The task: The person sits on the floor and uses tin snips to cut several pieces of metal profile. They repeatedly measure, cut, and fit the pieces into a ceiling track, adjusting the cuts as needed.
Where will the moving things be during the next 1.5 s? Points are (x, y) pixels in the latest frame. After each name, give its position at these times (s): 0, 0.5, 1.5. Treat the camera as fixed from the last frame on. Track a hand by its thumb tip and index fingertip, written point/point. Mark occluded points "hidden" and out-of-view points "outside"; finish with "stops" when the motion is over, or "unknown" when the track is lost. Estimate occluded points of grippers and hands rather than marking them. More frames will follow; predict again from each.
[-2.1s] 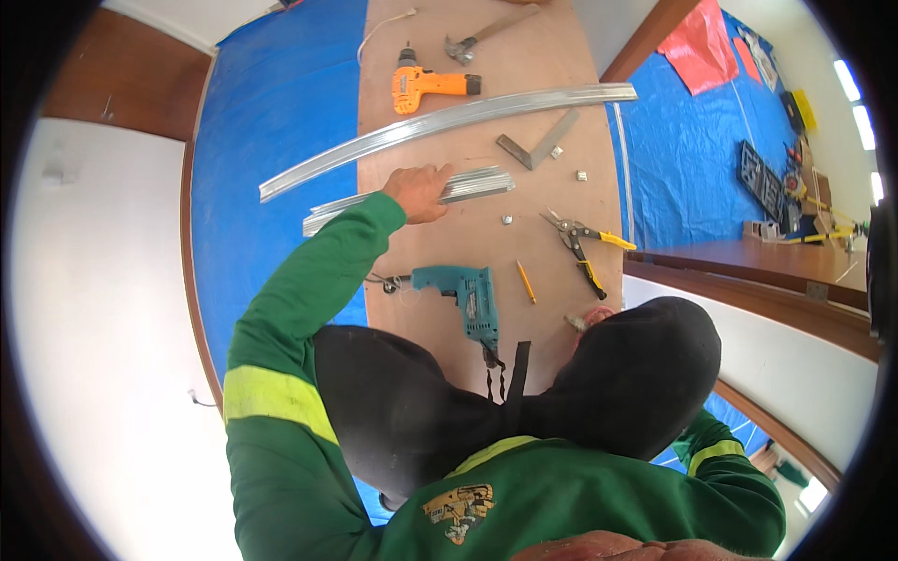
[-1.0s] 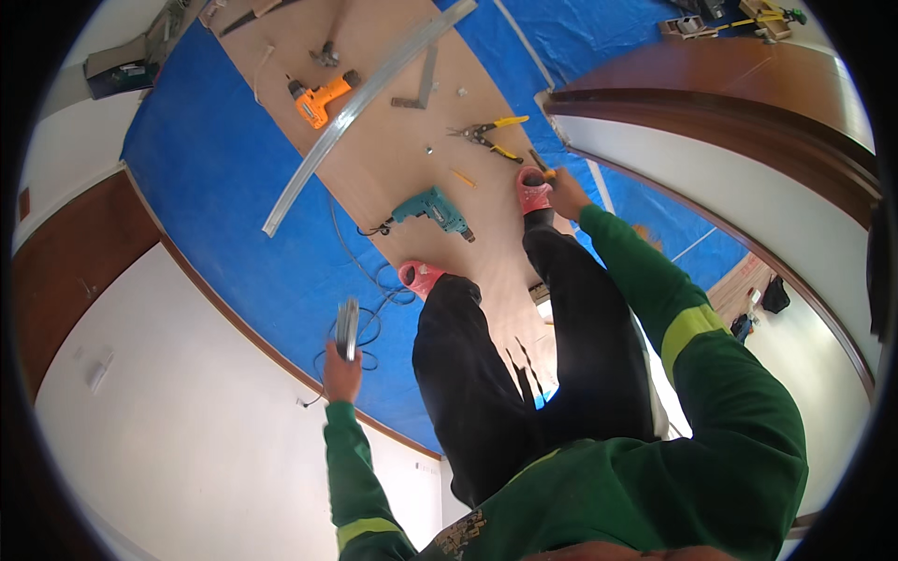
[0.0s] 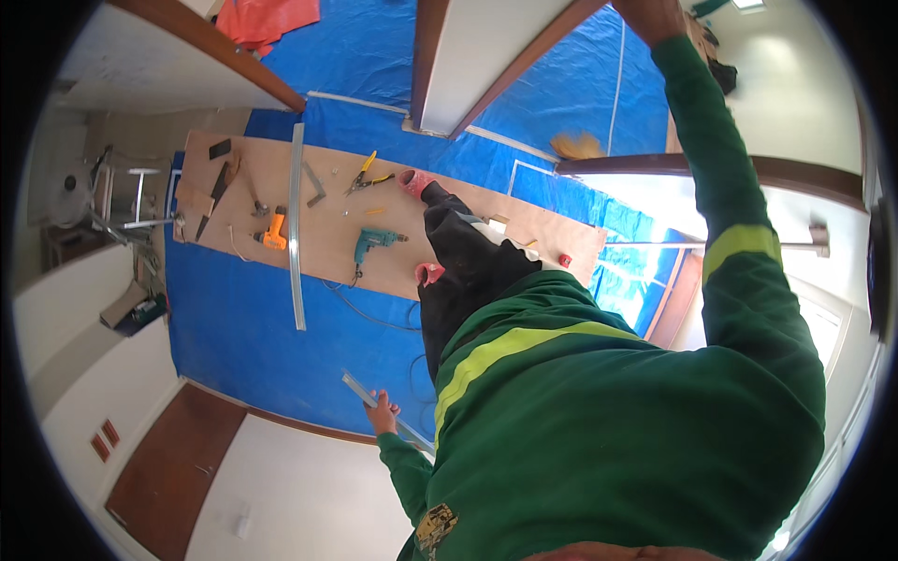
short silver metal profile: (387, 417) (365, 430) hidden
left hand: (382, 388)/(374, 389) (355, 396)/(345, 394) (367, 268)/(332, 252)

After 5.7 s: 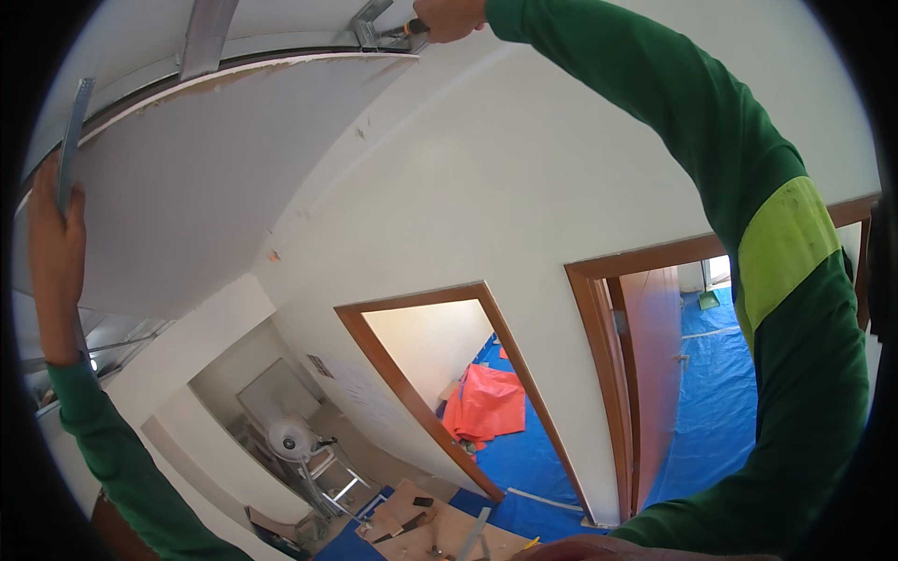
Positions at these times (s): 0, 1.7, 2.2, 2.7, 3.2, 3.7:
short silver metal profile: (69, 175) hidden (141, 264) (422, 65) (421, 73) (435, 280)
right hand: (429, 29)/(426, 24) (400, 54)/(412, 46) (408, 55)/(408, 45) (396, 38)/(391, 25) (402, 34)/(385, 11) (408, 21)/(403, 10)

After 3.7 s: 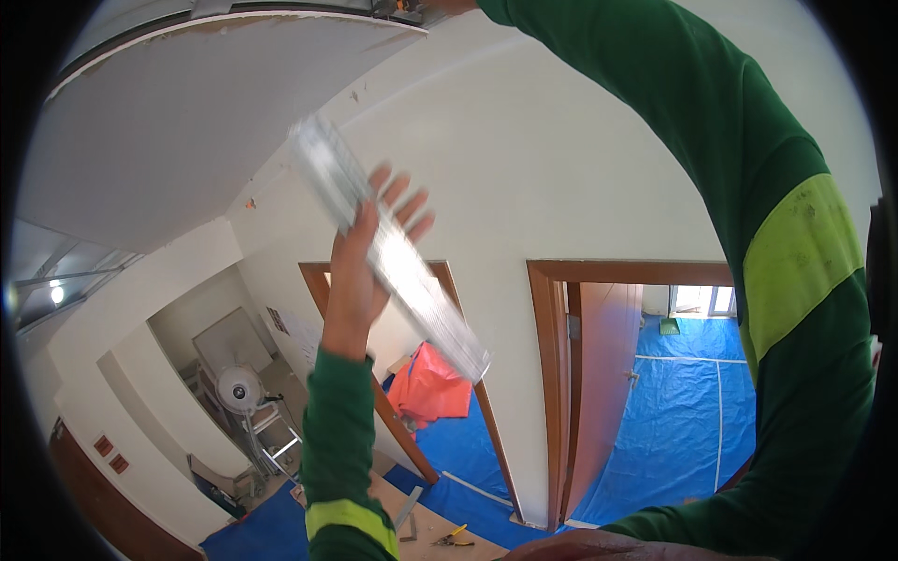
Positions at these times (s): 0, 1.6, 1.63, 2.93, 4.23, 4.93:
short silver metal profile: (393, 252) (378, 538) (378, 537) (394, 518) (409, 527) (415, 524)
orange-handled pliers: (411, 6) (433, 15) (431, 15) hidden hidden hidden
left hand: (365, 202)/(384, 174) (382, 513)/(382, 503) (381, 513)/(382, 504) (394, 498)/(396, 491) (408, 505)/(409, 498) (423, 510)/(423, 503)
right hand: outside (451, 16)/(442, 12) (452, 15)/(441, 11) (458, 0)/outside (456, 10)/outside (475, 9)/outside

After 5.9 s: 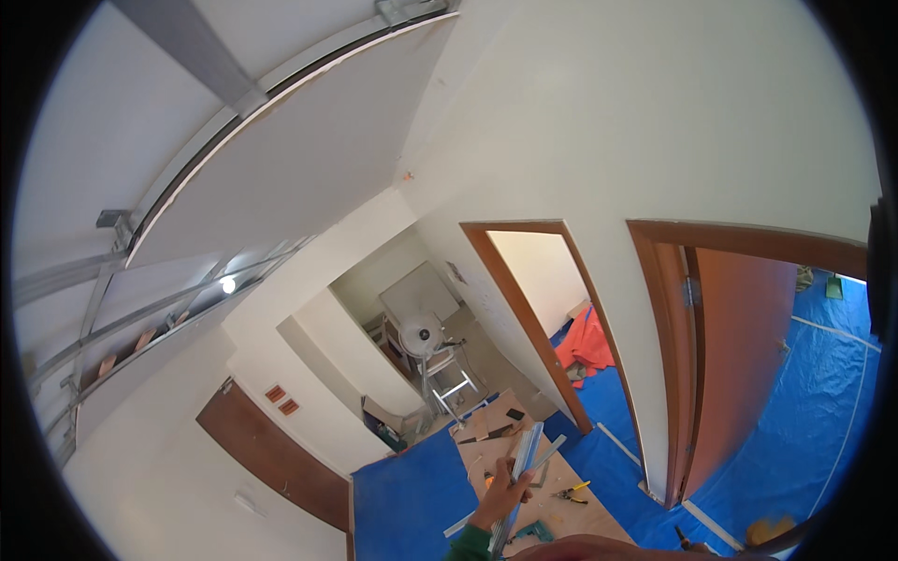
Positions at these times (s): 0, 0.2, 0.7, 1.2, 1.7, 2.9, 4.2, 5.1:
short silver metal profile: (515, 484) (510, 437) (387, 187) (338, 77) (328, 38) (334, 47) (348, 53) (350, 43)
orange-handled pliers: (686, 541) (678, 547) (657, 559) outside hidden hidden outside outside
left hand: (530, 469)/(518, 459) (510, 446)/(502, 428) (408, 192)/(412, 167) (391, 67)/(399, 28) (380, 20)/outside (387, 23)/outside (374, 47)/(376, 37) (367, 39)/(361, 24)
right hand: (674, 552)/(677, 547) (670, 554)/(673, 551) outside/(656, 560) outside (656, 557)/(658, 556) (654, 552)/(656, 552) (660, 548)/(662, 549) (659, 556)/(661, 557)

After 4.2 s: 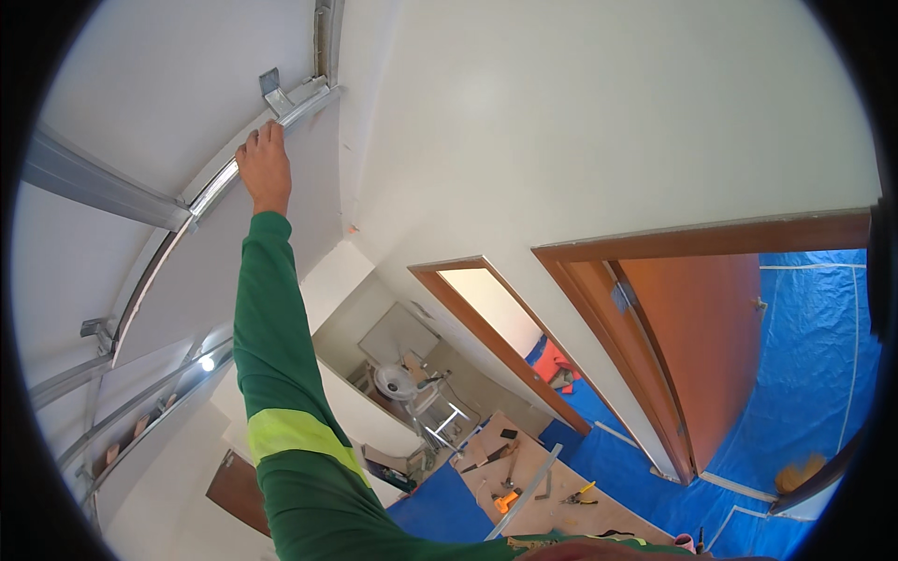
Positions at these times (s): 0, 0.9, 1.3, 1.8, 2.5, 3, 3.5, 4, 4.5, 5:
short silver metal profile: (253, 147) (254, 134) (252, 135) (216, 131) (489, 440) (465, 473) outside outside outside outside
orange-handled pliers: (700, 541) (704, 547) (704, 543) (703, 537) (708, 536) (589, 476) (622, 555) (619, 540) (601, 532) (609, 534)
left hand: (273, 136)/(274, 125) (269, 127)/(261, 113) (269, 125)/(262, 103) (259, 95)/(247, 73) (486, 449)/(492, 439) (462, 493)/(454, 481) outside outside outside outside
right hand: (674, 532)/(677, 532) (675, 540)/(678, 540) (675, 546)/(678, 547) (684, 539)/(687, 539) (701, 549)/(703, 550) (599, 494)/(609, 492) outside (629, 551)/(634, 543) (610, 539)/(613, 525) (598, 505)/(597, 489)

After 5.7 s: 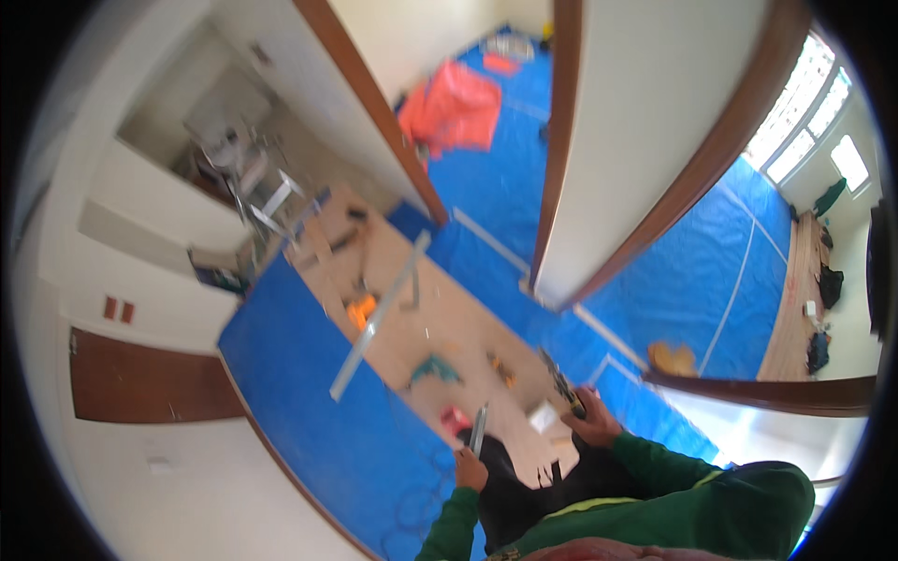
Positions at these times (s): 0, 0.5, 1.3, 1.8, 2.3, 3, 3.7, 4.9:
yellow and black tin snips: (568, 393) hidden hidden hidden hidden hidden hidden (840, 288)

